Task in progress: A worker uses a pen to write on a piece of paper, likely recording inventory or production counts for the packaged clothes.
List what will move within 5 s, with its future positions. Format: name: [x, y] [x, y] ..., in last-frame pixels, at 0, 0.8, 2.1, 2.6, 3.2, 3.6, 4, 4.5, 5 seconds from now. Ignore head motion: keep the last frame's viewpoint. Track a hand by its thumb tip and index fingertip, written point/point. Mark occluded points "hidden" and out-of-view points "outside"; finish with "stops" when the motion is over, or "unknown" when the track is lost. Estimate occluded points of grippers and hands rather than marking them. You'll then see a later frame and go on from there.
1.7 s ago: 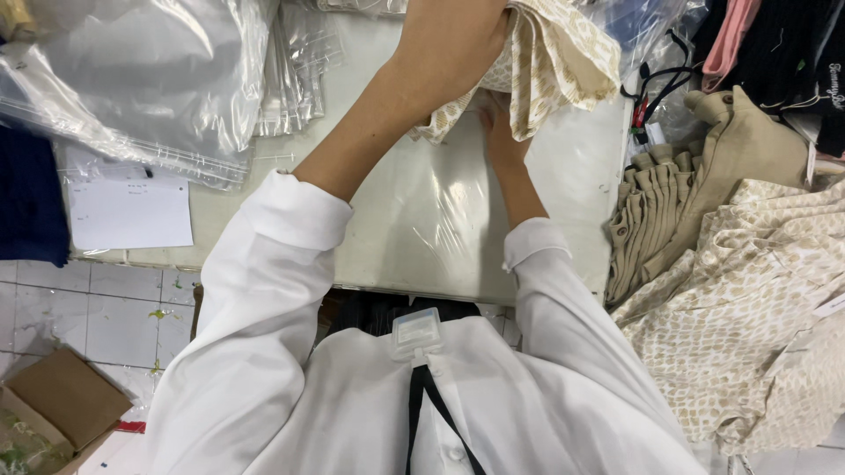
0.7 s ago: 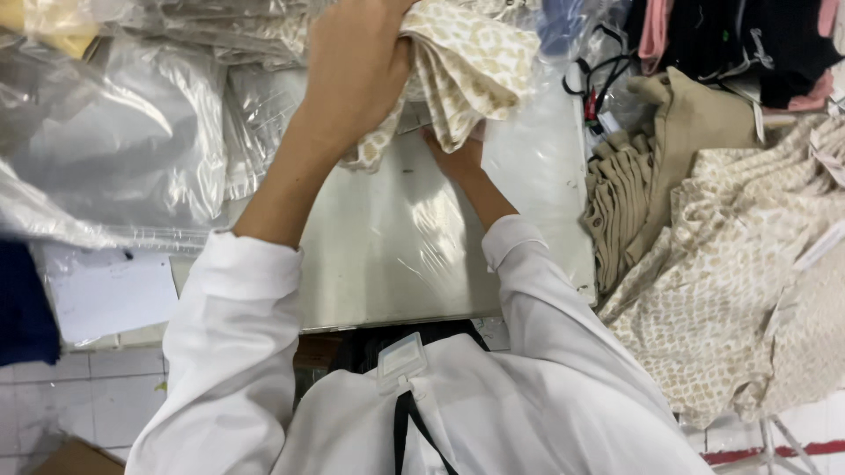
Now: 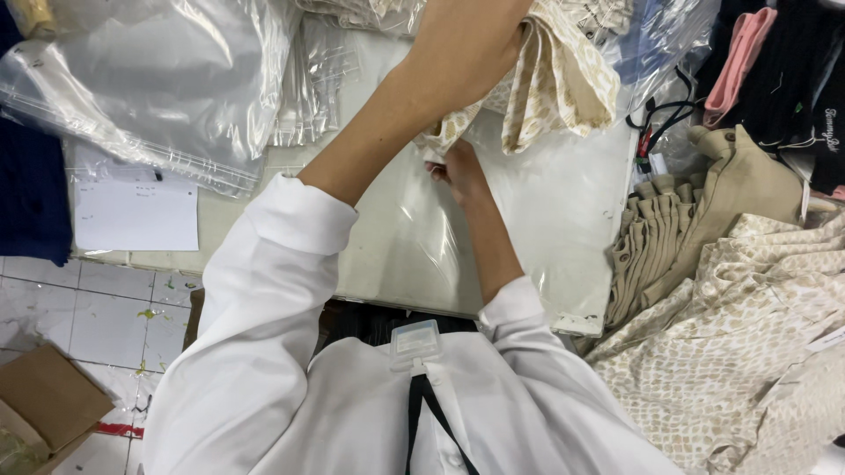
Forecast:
beige and white patterned shorts: [541, 73] [460, 202] [483, 178] [486, 166] [478, 169] [473, 192] [469, 187] [473, 184] [468, 195]
clear plastic garment bag: [508, 125] [518, 104] [472, 173] [466, 187] [445, 209] [455, 213] [453, 204] [448, 203] [441, 227]
left hand: [489, 27]/[508, 25] [438, 106]/[423, 90] [394, 330]/[391, 311] [397, 324]/[392, 305] [359, 318]/[363, 297] [378, 333]/[379, 307] [399, 302]/[381, 281] [371, 331]/[384, 338] [366, 339]/[376, 346]
right hand: [430, 151]/[433, 149] [501, 161]/[513, 146] [462, 221]/[481, 188] [470, 258]/[480, 223] [405, 275]/[406, 236] [519, 328]/[539, 315] [513, 279]/[540, 251] [432, 337]/[434, 327] [362, 377]/[369, 368]

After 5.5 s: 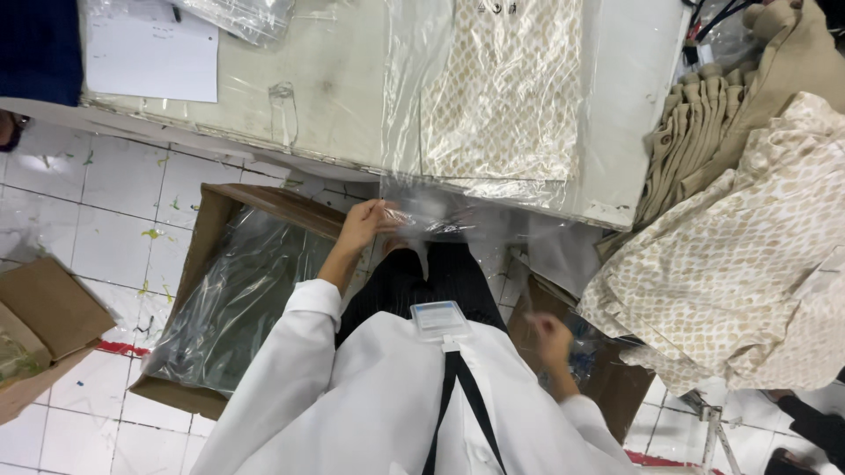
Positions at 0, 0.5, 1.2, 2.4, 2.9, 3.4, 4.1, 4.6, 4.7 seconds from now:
beige and white patterned shorts: [502, 82] [502, 82] [493, 78] [497, 55] [461, 68] outside hidden hidden hidden
clear plastic garment bag: [486, 99] [495, 74] [488, 67] outside [451, 25] outside hidden hidden hidden
beige and white patterned shorts: [733, 251] [733, 251] [733, 251] [733, 251] [733, 251] [733, 251] [811, 250] [755, 214] [638, 149]
left hand: [386, 205]/[396, 213] [396, 182]/[421, 151] [400, 141]/[397, 161] outside outside outside [528, 11]/outside [451, 17]/outside [440, 12]/outside
right hand: [524, 335]/[535, 337] [593, 184]/[612, 139] [587, 152]/[590, 179] outside [552, 61]/[556, 61] outside [818, 174]/outside [703, 108]/[701, 108] [591, 53]/[591, 45]

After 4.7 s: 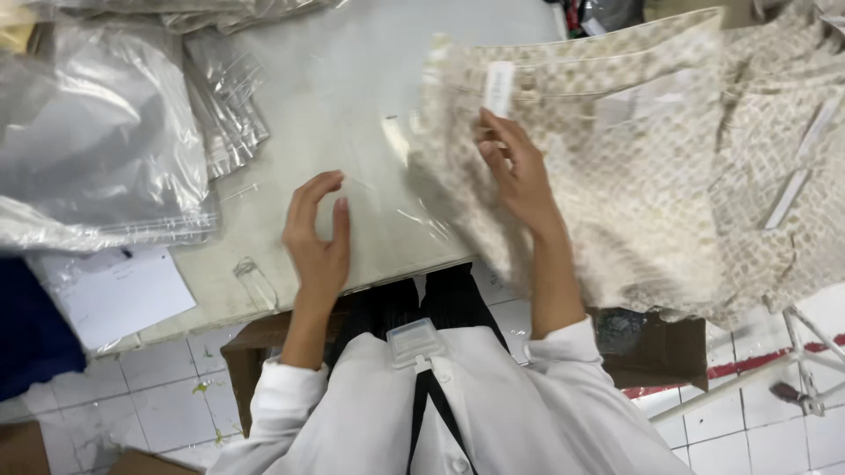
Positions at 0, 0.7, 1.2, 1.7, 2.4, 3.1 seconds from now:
beige and white patterned shorts: [581, 172] [445, 167] [444, 149] [452, 144] stops
left hand: [349, 202]/[353, 183] [423, 150]/[421, 149] [442, 138]/[458, 158] [424, 102]/[443, 125] [423, 103]/[441, 114] [361, 73]/[348, 79]
right hand: [494, 151]/[491, 132] [428, 110]/[427, 104] [441, 89]/[439, 101] [452, 105]/[447, 95] [450, 106]/[451, 100] [430, 57]/[402, 34]

